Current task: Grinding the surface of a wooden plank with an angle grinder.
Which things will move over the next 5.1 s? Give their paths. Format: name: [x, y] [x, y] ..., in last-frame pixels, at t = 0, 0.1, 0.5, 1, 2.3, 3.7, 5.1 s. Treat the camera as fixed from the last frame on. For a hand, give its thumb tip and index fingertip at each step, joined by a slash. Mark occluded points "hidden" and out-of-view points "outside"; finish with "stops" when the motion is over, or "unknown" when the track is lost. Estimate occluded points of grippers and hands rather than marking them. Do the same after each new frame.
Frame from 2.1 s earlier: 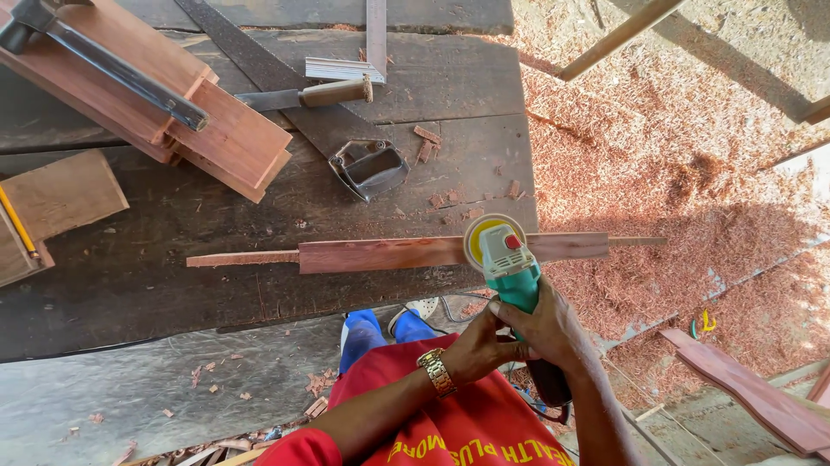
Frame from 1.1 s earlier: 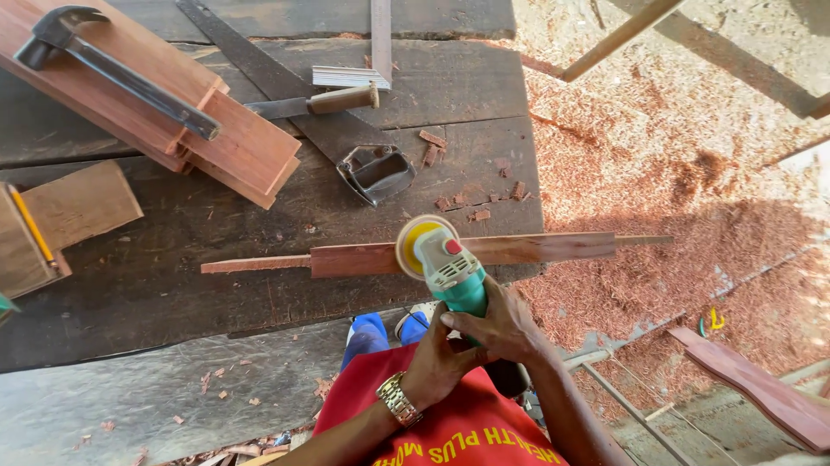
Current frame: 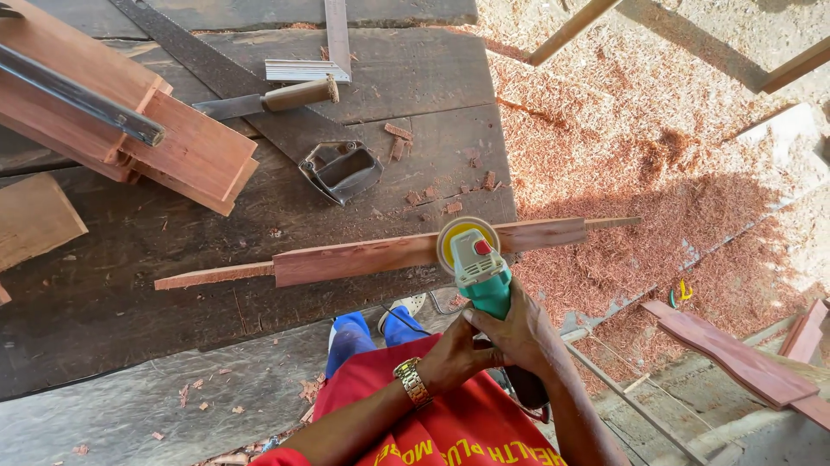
green and grey angle grinder: [488, 286] [492, 286] [509, 284] [529, 285] [589, 279] [529, 283] [470, 285]
left hand: [507, 356]/[503, 311] [510, 355]/[507, 311] [525, 357]/[524, 312] [545, 360]/[543, 305] [602, 348]/[591, 299] [545, 354]/[544, 301] [494, 353]/[480, 297]
right hand: [468, 314]/[493, 283] [472, 314]/[498, 285] [489, 312]/[518, 284] [510, 312]/[538, 285] [573, 297]/[580, 286] [508, 308]/[538, 283] [455, 316]/[473, 288]

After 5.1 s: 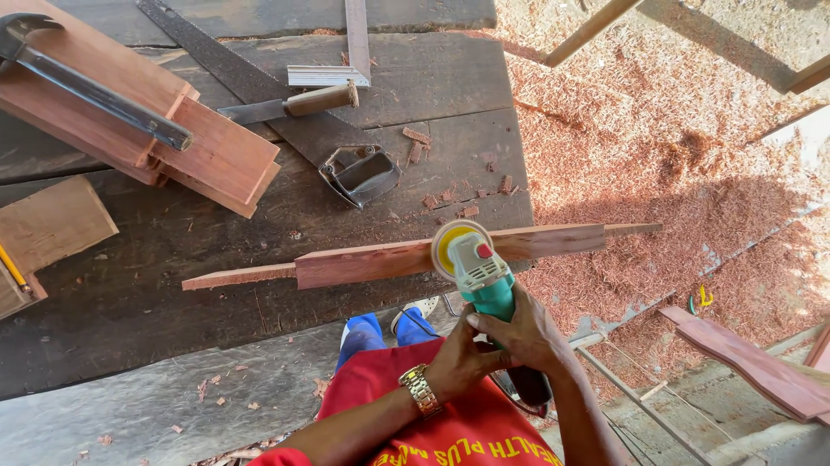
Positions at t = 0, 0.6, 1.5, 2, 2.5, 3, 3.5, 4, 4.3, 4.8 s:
green and grey angle grinder: [489, 289] [501, 291] [547, 293] [576, 296] [608, 295] [592, 292] [562, 298] [536, 298] [518, 294] [517, 292]
left hand: [512, 358]/[499, 301] [522, 363]/[511, 300] [559, 370]/[562, 316] [583, 370]/[584, 318] [616, 369]/[615, 322] [602, 364]/[605, 321] [576, 370]/[578, 314] [550, 367]/[556, 318] [532, 364]/[530, 310] [533, 363]/[531, 310]
right hand: [474, 319]/[492, 292] [484, 321]/[509, 285] [527, 319]/[556, 296] [553, 318]/[574, 301] [585, 315]/[601, 304] [569, 314]/[588, 296] [542, 321]/[566, 300] [516, 323]/[543, 298] [499, 321]/[525, 295] [499, 321]/[518, 297]

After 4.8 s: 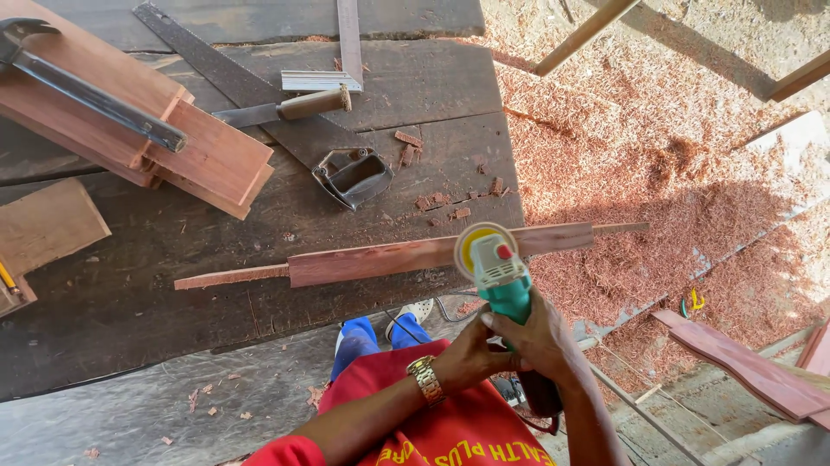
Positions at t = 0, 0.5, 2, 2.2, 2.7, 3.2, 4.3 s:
green and grey angle grinder: [506, 290] [559, 284] [503, 282] [496, 280] [461, 285] [480, 286] [520, 281]
left hand: [523, 360]/[520, 308] [561, 354]/[567, 306] [522, 351]/[516, 294] [517, 351]/[504, 297] [495, 351]/[470, 287] [504, 353]/[487, 296] [536, 354]/[539, 305]
right hand: [488, 318]/[507, 295] [532, 302]/[557, 290] [485, 304]/[506, 284] [480, 307]/[497, 291] [450, 317]/[462, 286] [465, 316]/[481, 287] [502, 306]/[532, 284]

